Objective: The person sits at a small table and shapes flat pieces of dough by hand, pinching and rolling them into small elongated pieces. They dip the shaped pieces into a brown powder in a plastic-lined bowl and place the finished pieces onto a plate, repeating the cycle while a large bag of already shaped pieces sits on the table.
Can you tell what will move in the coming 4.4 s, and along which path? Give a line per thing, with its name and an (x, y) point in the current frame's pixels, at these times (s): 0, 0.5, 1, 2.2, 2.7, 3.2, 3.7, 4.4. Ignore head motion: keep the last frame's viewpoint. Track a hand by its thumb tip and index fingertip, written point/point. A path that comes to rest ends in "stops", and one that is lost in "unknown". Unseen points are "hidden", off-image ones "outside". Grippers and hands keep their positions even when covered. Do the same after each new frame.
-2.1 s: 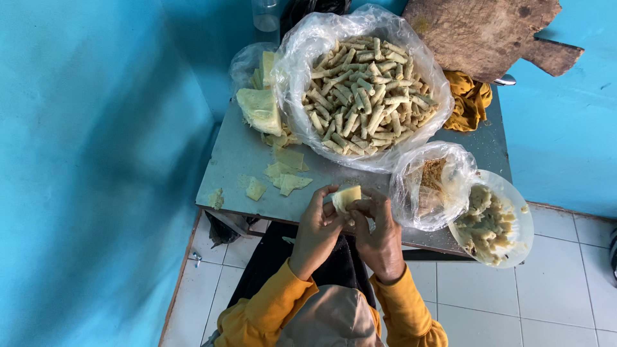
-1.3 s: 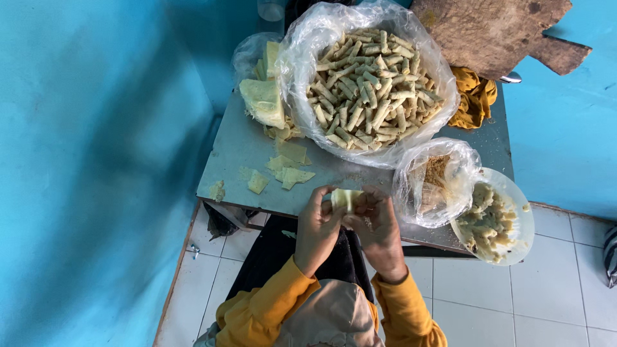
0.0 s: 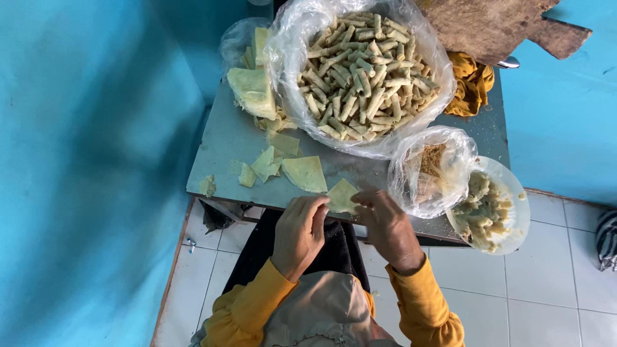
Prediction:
thin pale dough wrapper: (342, 196) (346, 192) (349, 198) (351, 218) (390, 208) (351, 198) stops
left hand: (325, 209)/(326, 199) (344, 210)/(343, 203) (341, 212)/(344, 209) (336, 211)/(337, 211) (305, 186)/(305, 185) (337, 217)/(336, 203) (334, 219)/(333, 206) (333, 222)/(336, 210)
right hand: (361, 208)/(360, 185) (352, 214)/(367, 183) (357, 215)/(371, 189) (363, 215)/(374, 191) (399, 202)/(412, 184) (383, 218)/(391, 190) (449, 237)/(463, 205) (401, 215)/(375, 189)

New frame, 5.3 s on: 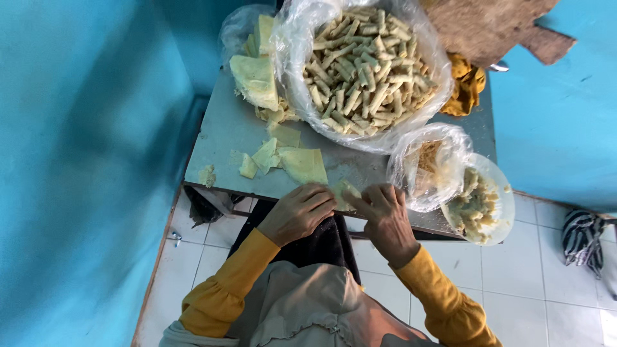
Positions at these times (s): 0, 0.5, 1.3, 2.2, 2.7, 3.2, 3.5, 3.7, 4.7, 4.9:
left hand: (332, 215)/(333, 203) (331, 211)/(329, 201) (326, 199)/(322, 194) (332, 208)/(337, 200) (335, 214)/(341, 200) (331, 210)/(337, 197) (331, 210)/(336, 197) (332, 209)/(337, 197) (336, 199)/(339, 193) (335, 205)/(341, 193)
right hand: (366, 210)/(346, 192) (424, 148)/(421, 138) (342, 195)/(343, 190) (367, 199)/(362, 176) (365, 207)/(363, 177) (371, 205)/(361, 185) (372, 204)/(359, 181) (374, 203)/(359, 181) (348, 199)/(347, 170) (349, 191)/(346, 158)

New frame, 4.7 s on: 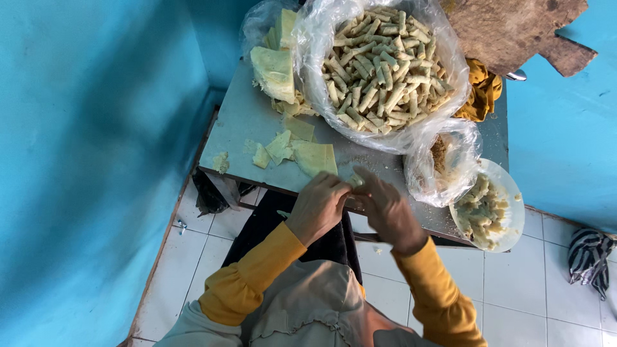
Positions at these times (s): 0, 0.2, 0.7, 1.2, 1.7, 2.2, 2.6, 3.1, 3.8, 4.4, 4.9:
thin pale dough wrapper: (353, 185) (353, 193) (352, 187) (352, 182) (350, 179) (350, 191) (350, 177) (423, 84) hidden hidden hidden
thin pale dough wrapper: hidden hidden hidden hidden hidden hidden hidden hidden (322, 162) (354, 189) (354, 189)
left hand: (344, 195)/(348, 189) (342, 200)/(350, 190) (342, 189)/(343, 187) (338, 196)/(347, 187) (334, 190)/(342, 180) (336, 206)/(339, 190) (346, 185)/(340, 151) (287, 157)/(297, 134) (309, 168)/(312, 150) (335, 208)/(336, 196) (334, 205)/(336, 193)
right hand: (356, 195)/(358, 167) (358, 187)/(357, 154) (355, 193)/(356, 153) (359, 195)/(363, 169) (360, 191)/(361, 169) (363, 202)/(360, 175) (368, 197)/(365, 163) (411, 124)/(415, 99) (349, 166)/(349, 150) (473, 199)/(471, 178) (446, 233)/(454, 204)

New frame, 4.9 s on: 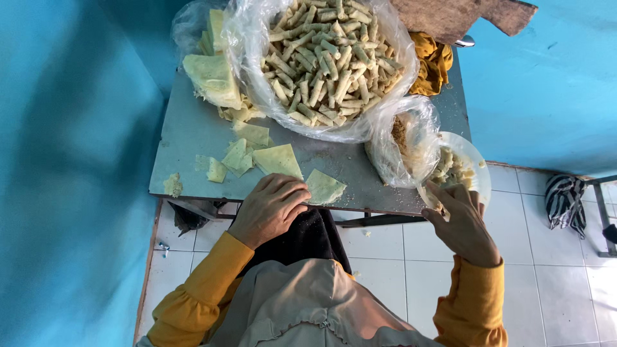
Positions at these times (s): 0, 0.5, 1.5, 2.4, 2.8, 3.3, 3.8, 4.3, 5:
right hand: (425, 215)/(428, 184) (413, 209)/(415, 191) (419, 206)/(408, 195) (434, 213)/(432, 201) (367, 197)/(343, 181) (343, 188)/(328, 166) (351, 206)/(326, 194) (382, 177)/(370, 163) (387, 135)/(388, 123)

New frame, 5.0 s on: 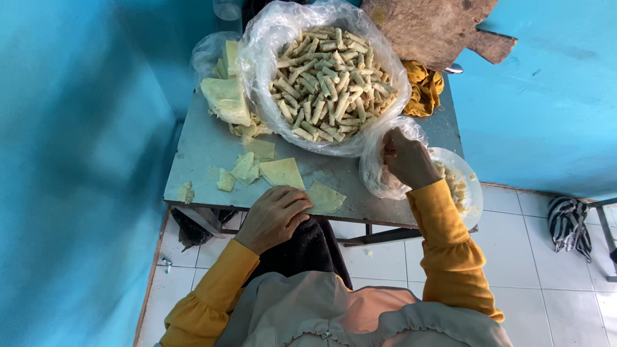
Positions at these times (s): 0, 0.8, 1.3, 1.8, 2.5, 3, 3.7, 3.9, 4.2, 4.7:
thin pale dough wrapper: (325, 198) (308, 204) (325, 202) (326, 200) (321, 190) (323, 191) (321, 188) (324, 193) (320, 192) (319, 184)
left hand: (309, 218)/(309, 205) (307, 213)/(298, 206) (309, 209)/(304, 206) (315, 218)/(322, 206) (317, 205)/(318, 200) (320, 209)/(320, 200) (311, 205)/(316, 196) (316, 199)/(316, 192) (315, 215)/(315, 198) (303, 190)/(292, 161)
right hand: (387, 152)/(388, 141) (319, 204)/(319, 197) (345, 196)/(344, 188) (350, 199)/(340, 179) (331, 198)/(325, 178) (332, 200)/(330, 181) (333, 196)/(332, 182) (328, 187)/(328, 166) (336, 196)/(330, 180) (332, 191)/(332, 157)

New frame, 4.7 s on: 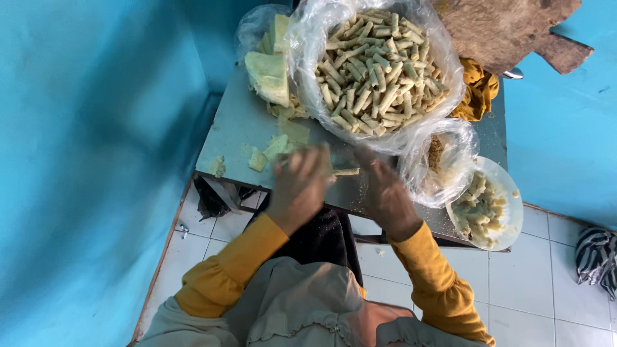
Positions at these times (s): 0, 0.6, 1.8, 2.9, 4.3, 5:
thin pale dough wrapper: hidden hidden (339, 186) (338, 184) (359, 169) (376, 180)
thin pale dough wrapper: hidden hidden hidden hidden (332, 179) (351, 191)
left hand: (328, 175)/(322, 145) (291, 173)/(300, 141) (314, 169)/(313, 157) (338, 212)/(340, 200) (326, 183)/(329, 176) (339, 195)/(338, 197)
right hand: (358, 181)/(365, 146) (346, 152)/(340, 126) (355, 192)/(354, 178) (350, 195)/(351, 176) (371, 167)/(367, 151) (391, 185)/(396, 155)

